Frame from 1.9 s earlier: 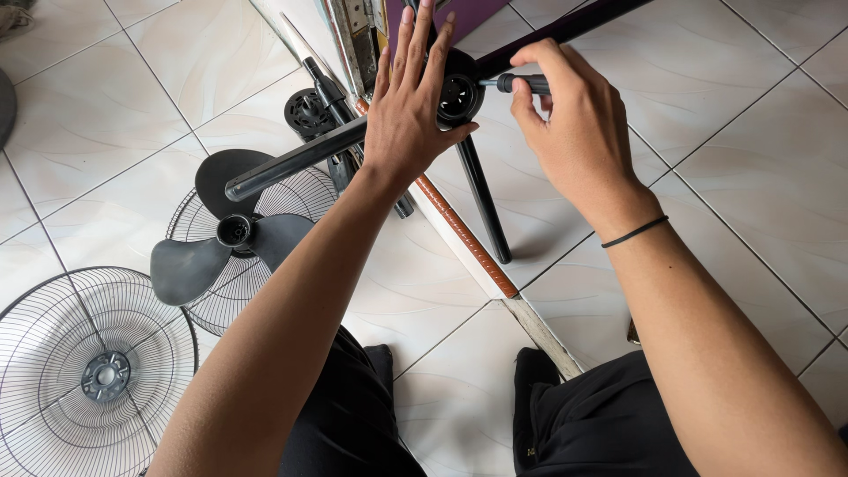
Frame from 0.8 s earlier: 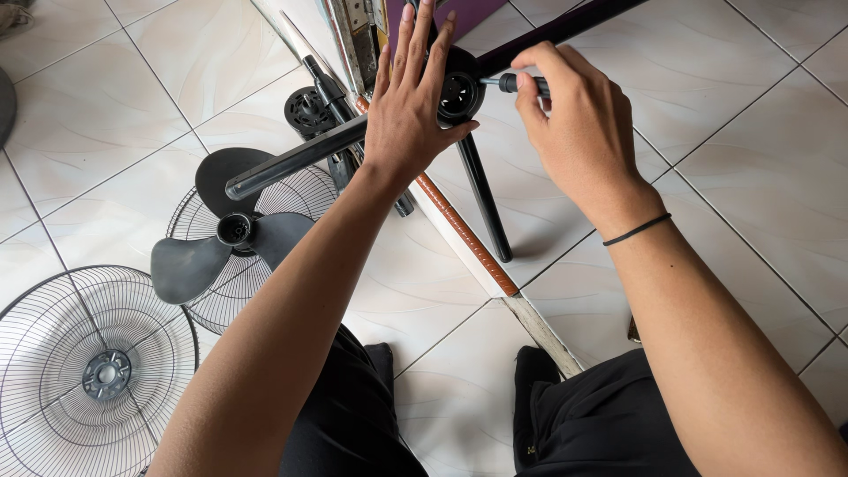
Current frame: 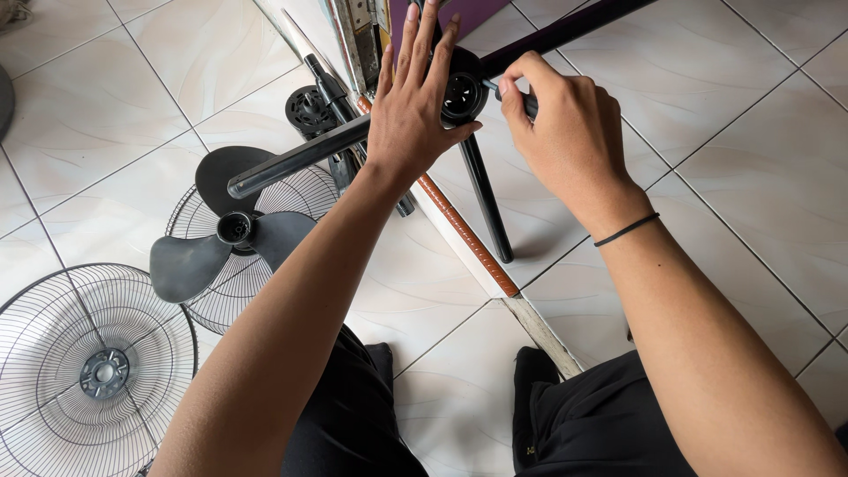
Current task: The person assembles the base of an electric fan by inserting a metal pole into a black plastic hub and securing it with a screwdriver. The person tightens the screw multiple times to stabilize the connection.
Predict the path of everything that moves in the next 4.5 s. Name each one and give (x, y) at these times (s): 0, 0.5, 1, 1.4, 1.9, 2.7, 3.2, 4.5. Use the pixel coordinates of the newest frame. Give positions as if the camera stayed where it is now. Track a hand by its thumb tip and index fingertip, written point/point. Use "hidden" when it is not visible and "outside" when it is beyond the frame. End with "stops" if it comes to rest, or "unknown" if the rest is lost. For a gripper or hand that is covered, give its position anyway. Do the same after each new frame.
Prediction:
right hand: (504, 87)/(512, 86) (506, 83)/(519, 76) (508, 80)/(517, 77) (508, 80)/(513, 80) (513, 83)/(517, 76) (511, 85)/(518, 65) (514, 81)/(523, 70) (515, 81)/(521, 74)

